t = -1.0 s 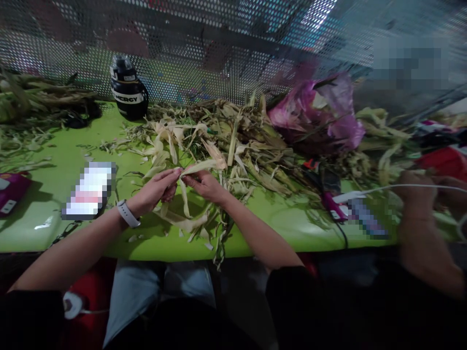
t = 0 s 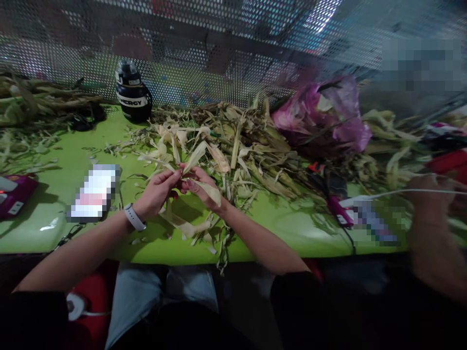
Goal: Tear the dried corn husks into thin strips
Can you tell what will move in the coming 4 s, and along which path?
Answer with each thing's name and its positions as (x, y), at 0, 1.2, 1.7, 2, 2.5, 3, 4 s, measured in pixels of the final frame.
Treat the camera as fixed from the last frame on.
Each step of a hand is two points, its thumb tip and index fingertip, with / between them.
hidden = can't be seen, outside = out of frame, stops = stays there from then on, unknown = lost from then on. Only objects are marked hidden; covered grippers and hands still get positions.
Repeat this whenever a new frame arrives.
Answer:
pale dried corn husk strip: (184, 175) (182, 172) (188, 176) (178, 171) (176, 168) (179, 172) (191, 183)
left hand: (183, 173)/(183, 180) (184, 174)/(181, 188) (189, 180)/(188, 193) (176, 168)/(180, 168) (180, 170)/(178, 166) (184, 176)/(183, 172) (198, 193)/(195, 198)

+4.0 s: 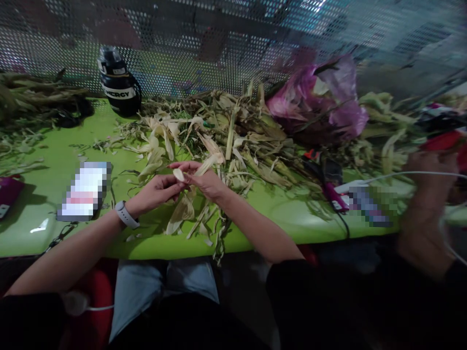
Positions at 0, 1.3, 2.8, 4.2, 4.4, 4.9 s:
pale dried corn husk strip: (182, 177) (172, 168) stops
left hand: (189, 187)/(187, 192) (167, 162)/(170, 165) (178, 172)/(176, 170) (177, 173)/(176, 165) stops
right hand: (176, 177)/(178, 176) (181, 164)/(185, 175) (180, 166)/(187, 166) (177, 167)/(182, 170) stops

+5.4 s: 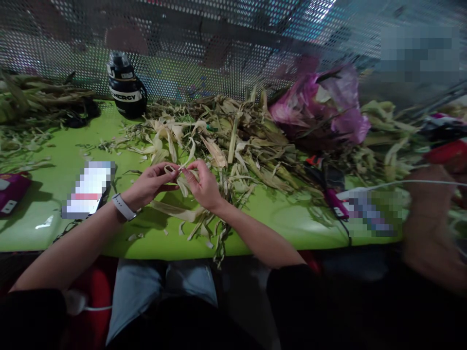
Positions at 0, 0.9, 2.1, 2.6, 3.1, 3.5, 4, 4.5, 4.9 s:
pale dried corn husk strip: (180, 171) (181, 173) (179, 172) (178, 171) (179, 171) (180, 168) (180, 165) (170, 163) (172, 165)
left hand: (179, 173)/(180, 170) (177, 173)/(179, 172) (178, 171)/(178, 170) (179, 181)/(181, 170) (172, 180)/(178, 171) (178, 174)/(178, 171) (178, 172)/(177, 167) (169, 161)/(164, 161) (172, 165)/(168, 163)
right hand: (183, 171)/(187, 172) (183, 175)/(185, 172) (183, 177)/(183, 174) (183, 174)/(186, 173) (183, 174)/(184, 173) (183, 173)/(185, 172) (182, 169)/(189, 162) (179, 174)/(191, 150) (180, 177)/(180, 168)

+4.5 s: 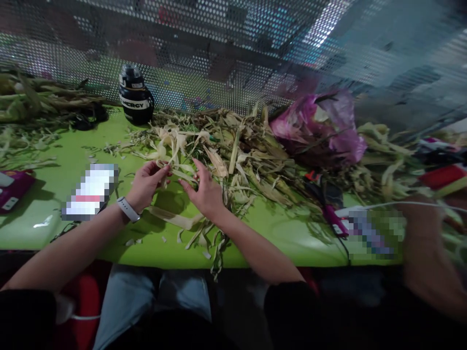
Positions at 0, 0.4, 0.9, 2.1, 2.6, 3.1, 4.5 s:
pale dried corn husk strip: (174, 169) (176, 171) (177, 174) (184, 176) (182, 179) stops
left hand: (173, 167)/(168, 167) (176, 172)/(172, 170) (177, 176)/(176, 174) (184, 182)/(180, 183) (185, 185)/(182, 184) (187, 187)/(184, 183) (185, 190)/(176, 179)
right hand: (181, 181)/(195, 158) (183, 184)/(182, 175) (180, 187)/(182, 188) (192, 177)/(189, 175) (186, 180)/(186, 183) (188, 182)/(194, 188) (189, 185)/(185, 181)

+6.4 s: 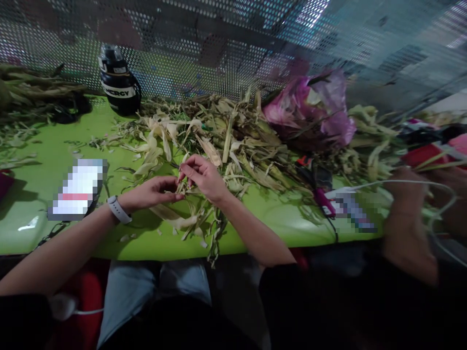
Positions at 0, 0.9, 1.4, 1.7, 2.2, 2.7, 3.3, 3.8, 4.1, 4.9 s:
pale dried corn husk strip: (181, 183) (180, 179) (173, 167) (172, 167) (171, 168) (167, 166) (165, 166) (177, 171) (177, 174) (173, 171)
left hand: (184, 200)/(181, 198) (181, 182)/(178, 188) (173, 173)/(172, 170) (173, 173)/(172, 170) (172, 174)/(169, 174) (171, 172)/(172, 170) (168, 168)/(169, 164) (174, 173)/(174, 178) (185, 188)/(181, 194) (175, 176)/(171, 174)
right hand: (180, 166)/(184, 170) (181, 167)/(187, 171) (180, 167)/(185, 177) (178, 171)/(184, 165) (181, 170)/(187, 174) (169, 184)/(168, 185) (168, 203)/(170, 206) (181, 165)/(182, 174) (177, 171)/(181, 174) (177, 180)/(178, 185)

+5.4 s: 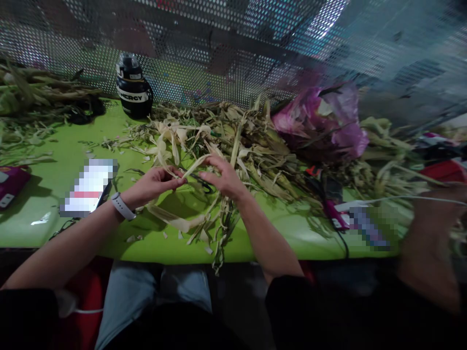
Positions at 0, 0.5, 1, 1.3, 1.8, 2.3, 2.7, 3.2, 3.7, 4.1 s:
pale dried corn husk strip: (186, 174) (191, 183) (192, 187) (189, 180) (187, 178) (180, 168) stops
left hand: (187, 184)/(184, 183) (196, 206)/(197, 208) (196, 197)/(195, 205) (188, 179)/(190, 185) (191, 185)/(190, 192) (179, 169)/(184, 175) (183, 170)/(180, 173) (178, 167)/(176, 170) (183, 172)/(179, 169) (182, 173)/(183, 171)
right hand: (198, 174)/(194, 172) (185, 189)/(182, 188) (191, 170)/(183, 173) (196, 161)/(191, 166) (192, 169)/(191, 173) (195, 165)/(196, 176) (188, 172)/(192, 179) (195, 170)/(194, 169) (176, 190)/(176, 196) (187, 183)/(191, 193)

